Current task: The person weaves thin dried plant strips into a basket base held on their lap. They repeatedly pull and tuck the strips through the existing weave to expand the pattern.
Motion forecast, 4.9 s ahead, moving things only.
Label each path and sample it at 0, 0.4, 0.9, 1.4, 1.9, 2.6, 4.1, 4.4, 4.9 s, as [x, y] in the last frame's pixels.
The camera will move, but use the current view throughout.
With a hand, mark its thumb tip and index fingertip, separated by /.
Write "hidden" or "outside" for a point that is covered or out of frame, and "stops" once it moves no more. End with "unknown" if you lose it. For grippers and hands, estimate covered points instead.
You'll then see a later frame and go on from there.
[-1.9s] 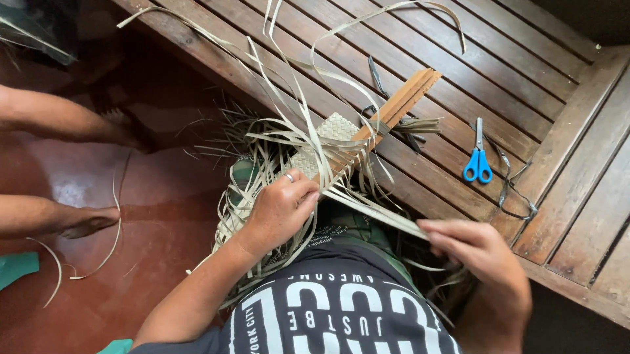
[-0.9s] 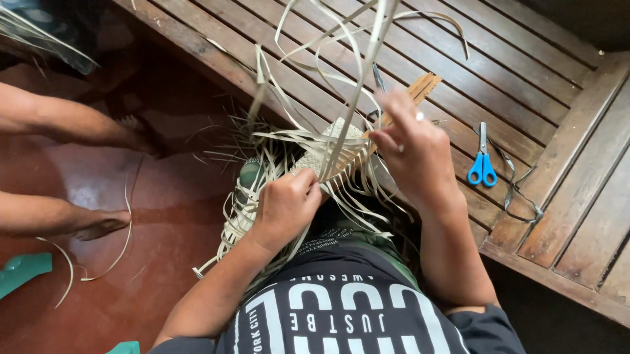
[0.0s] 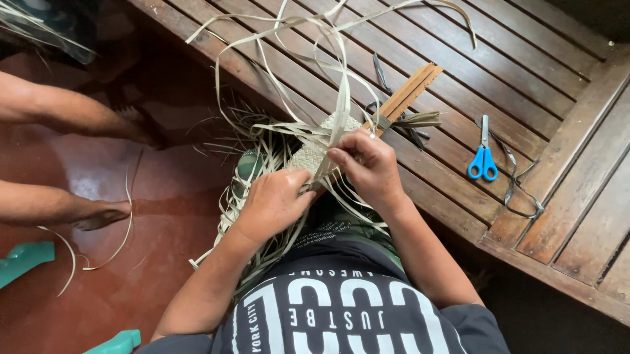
left hand: [310, 194]/[307, 186] [317, 194]/[312, 188] [320, 187]/[309, 195] [326, 187]/[324, 200] [321, 184]/[321, 186] [323, 185]/[317, 182] [331, 183]/[332, 186] stops
right hand: [329, 149]/[335, 152] [336, 114]/[338, 115] [327, 182]/[325, 180] outside/[362, 10] [341, 176]/[342, 168] [333, 222]/[332, 219] [335, 175]/[339, 173] [356, 185]/[360, 186] [350, 194]/[349, 192]

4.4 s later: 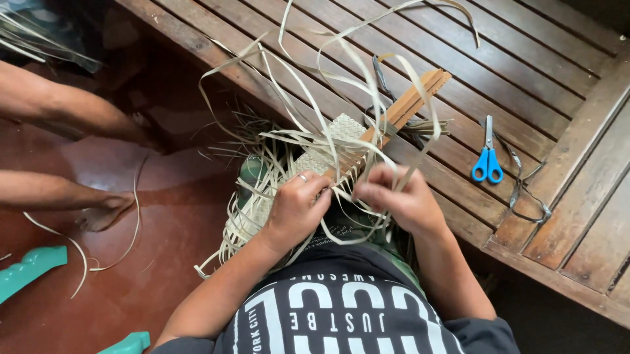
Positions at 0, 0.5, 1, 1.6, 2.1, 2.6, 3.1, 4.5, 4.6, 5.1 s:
woven plant-strip basket base with wooden clamp: [315, 165] [321, 164] [318, 163] [318, 161] [322, 160] [325, 158] [325, 158] [317, 169] stops
left hand: [331, 190]/[333, 188] [335, 187]/[334, 186] [339, 189]/[334, 187] [337, 186]/[338, 181] [344, 187]/[338, 188] [343, 180]/[334, 182] [351, 183]/[343, 179] [344, 32]/[345, 37] outside [316, 182]/[319, 178]
right hand: [355, 191]/[358, 192] [349, 200]/[349, 198] [361, 181]/[361, 181] [354, 179]/[364, 187] [349, 197]/[358, 193] [344, 194]/[345, 194] [505, 170]/[501, 166] [380, 219]/[370, 219] [399, 229]/[387, 232] [357, 185]/[365, 147]

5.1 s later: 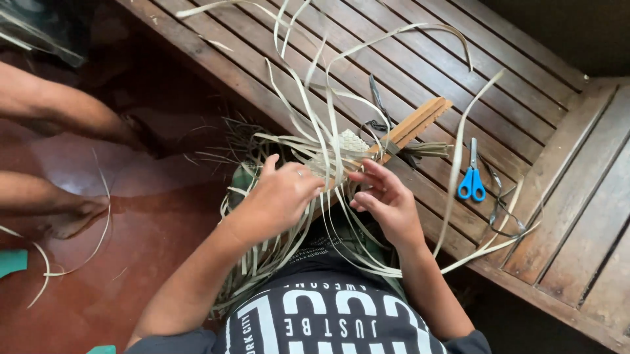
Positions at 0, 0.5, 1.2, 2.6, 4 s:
woven plant-strip basket base with wooden clamp: [317, 175] [305, 177] [280, 206] [305, 186] [316, 180]
left hand: [316, 192]/[319, 188] [295, 191]/[300, 198] [215, 172]/[214, 177] [320, 203]/[314, 184] [351, 223]/[354, 218]
right hand: [356, 197]/[365, 160] [334, 195]/[344, 156] [328, 199]/[328, 176] [356, 247]/[355, 254] [342, 192]/[343, 187]

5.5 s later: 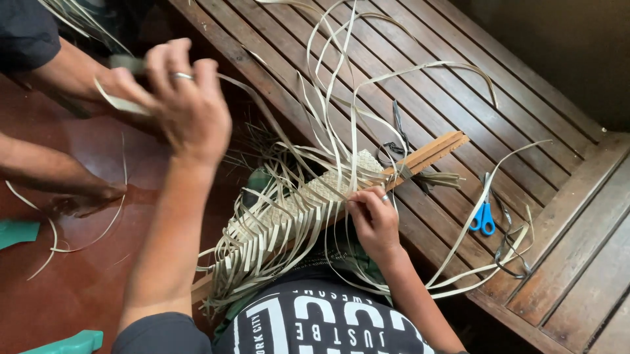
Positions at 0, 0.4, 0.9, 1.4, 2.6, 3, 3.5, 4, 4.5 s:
woven plant-strip basket base with wooden clamp: [310, 202] [318, 197] [314, 199] [317, 196] [343, 184] [341, 184] [335, 186] [336, 187] [348, 185]
left hand: [202, 58]/[206, 72] [353, 191]/[353, 189] [189, 9]/[192, 32] [298, 112]/[302, 103] [340, 201]/[336, 202] [340, 209]/[338, 213] [341, 218]/[334, 220] [381, 219]/[377, 220] [384, 225]/[379, 227]
right hand: [349, 200]/[351, 201] [360, 200]/[360, 198] [355, 209]/[355, 206] [350, 200]/[346, 200] [371, 201]/[373, 175] [377, 198]/[386, 184] [359, 213]/[354, 216] [367, 227]/[365, 224] [401, 248]/[396, 248]

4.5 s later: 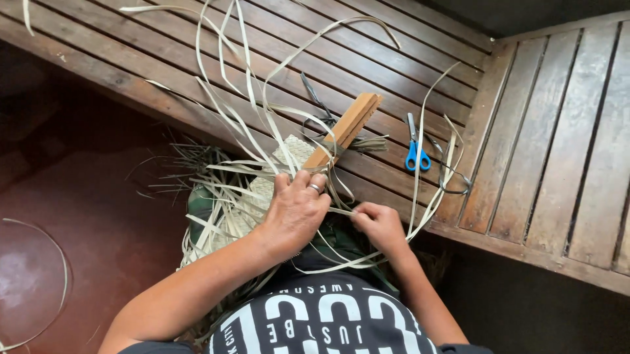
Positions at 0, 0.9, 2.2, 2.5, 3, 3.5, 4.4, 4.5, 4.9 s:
woven plant-strip basket base with wooden clamp: [281, 177] [265, 184] [272, 177] [274, 178] [270, 181] [272, 182] [277, 182] stops
left hand: [324, 204]/[320, 207] [285, 211]/[275, 206] [290, 209]/[281, 208] [286, 206]/[283, 210] [282, 205]/[278, 208] [287, 204]/[285, 203] [302, 204]/[296, 203] stops
right hand: [354, 215]/[350, 217] [320, 202]/[314, 197] [289, 239]/[290, 236] [308, 213]/[316, 220] [354, 189]/[358, 185] [291, 193]/[303, 196] [310, 195]/[310, 193] [330, 190]/[338, 176] [304, 184]/[310, 185]

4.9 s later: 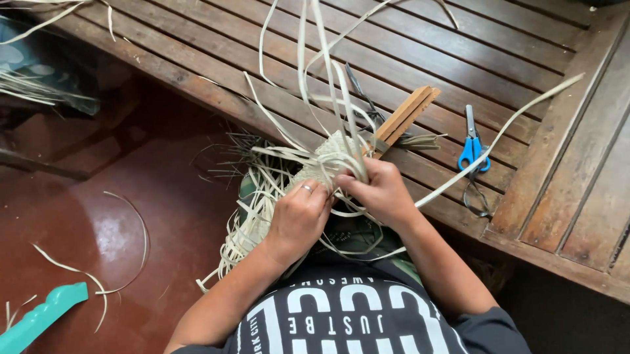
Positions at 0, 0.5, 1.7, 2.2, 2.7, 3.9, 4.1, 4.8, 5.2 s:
woven plant-strip basket base with wooden clamp: [313, 177] [317, 175] [336, 175] [332, 191] [319, 185] [318, 187] [310, 193] [326, 188] [309, 204]
left hand: [333, 197]/[330, 197] [339, 197]/[335, 199] [347, 193]/[336, 193] outside/[224, 19] [319, 205]/[325, 201] [329, 217]/[329, 217] [347, 233]/[349, 234] [316, 241]/[309, 235] [120, 222]/[111, 199]
right hand: [337, 182]/[343, 183] [372, 230]/[382, 215] [362, 236]/[348, 226] [395, 252]/[390, 253] [336, 207]/[340, 156] [349, 185]/[350, 186] [337, 180]/[345, 184] [342, 194]/[341, 193] [336, 193]/[333, 187]

